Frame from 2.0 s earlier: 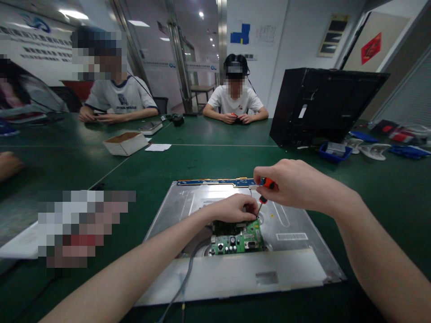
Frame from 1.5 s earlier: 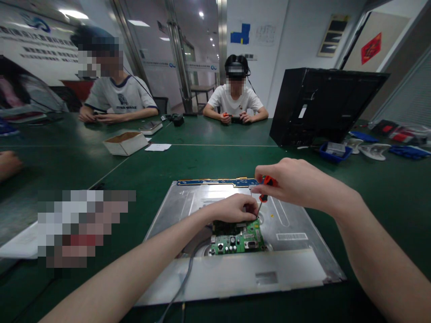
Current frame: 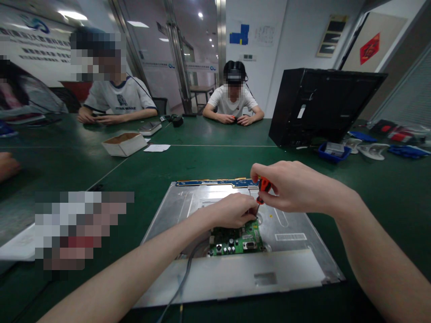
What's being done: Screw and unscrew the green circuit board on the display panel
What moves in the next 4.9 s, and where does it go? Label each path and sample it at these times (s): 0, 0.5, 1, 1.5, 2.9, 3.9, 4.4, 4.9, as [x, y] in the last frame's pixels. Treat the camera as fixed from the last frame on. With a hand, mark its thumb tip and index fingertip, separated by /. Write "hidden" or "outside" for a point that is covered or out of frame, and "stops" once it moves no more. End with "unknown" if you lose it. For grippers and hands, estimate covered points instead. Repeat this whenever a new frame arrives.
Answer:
orange and black screwdriver: [263, 190] [263, 190] [265, 191] [265, 191] [266, 189] [276, 166] stops
left hand: [251, 219]/[254, 220] [251, 219]/[253, 219] [251, 219]/[253, 219] [252, 218]/[253, 219] [253, 219]/[253, 220] [249, 206]/[252, 202] [221, 193]/[218, 195] [222, 207]/[222, 209]
right hand: [262, 193]/[257, 186] [262, 194]/[255, 185] [259, 196]/[254, 186] [258, 196]/[257, 189] [257, 191]/[256, 183] [263, 173]/[271, 168] stops

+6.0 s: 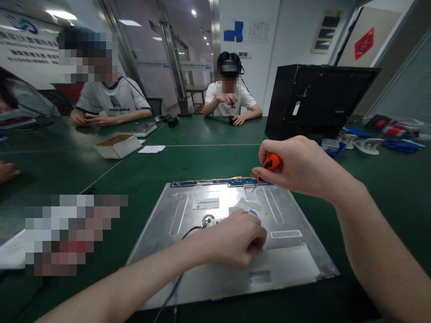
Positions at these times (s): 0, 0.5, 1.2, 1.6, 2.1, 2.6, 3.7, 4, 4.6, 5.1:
orange and black screwdriver: [271, 164] [271, 164] [283, 209] [265, 219] [262, 217] [263, 217] [263, 222] stops
left hand: [252, 251]/[256, 255] [253, 250]/[255, 251] [252, 241]/[254, 249] [253, 241]/[250, 248] [253, 242]/[253, 248] [254, 241]/[252, 248] [251, 249]/[247, 252] [253, 250]/[253, 251] stops
right hand: [258, 170]/[266, 165] [258, 172]/[266, 166] [273, 227]/[274, 219] [258, 230]/[261, 228] [254, 230]/[257, 225] [256, 231]/[260, 227] [257, 233]/[259, 230] [261, 238]/[261, 235] [263, 229]/[259, 226] [262, 229]/[254, 224]

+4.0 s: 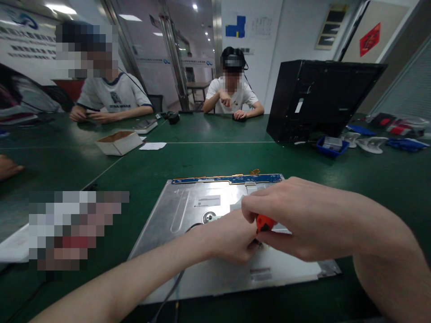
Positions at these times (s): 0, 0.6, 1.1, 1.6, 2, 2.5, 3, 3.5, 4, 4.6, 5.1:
orange and black screwdriver: [264, 224] [266, 222] [265, 222] [264, 219] [266, 215] stops
right hand: [264, 236]/[264, 233] [266, 227]/[262, 224] [265, 227]/[257, 222] [265, 223]/[254, 218] [262, 215]/[250, 205] [264, 221]/[251, 215] [261, 222]/[250, 214] [259, 219]/[248, 206] [262, 219]/[253, 215] [261, 223]/[250, 214] [258, 218]/[245, 204]

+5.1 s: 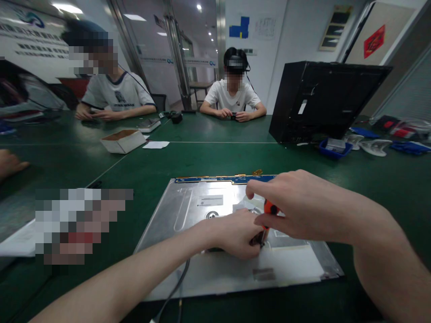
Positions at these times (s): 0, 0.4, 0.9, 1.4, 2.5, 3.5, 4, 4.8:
orange and black screwdriver: [269, 214] [269, 216] [284, 238] [281, 219] [278, 218] [276, 216] [279, 219] [274, 217]
right hand: [262, 217]/[250, 203] [267, 221]/[255, 214] [280, 237]/[272, 222] [274, 223]/[272, 206] [280, 227]/[278, 200] [274, 226]/[275, 197] [271, 223]/[275, 201] [269, 224]/[273, 199]

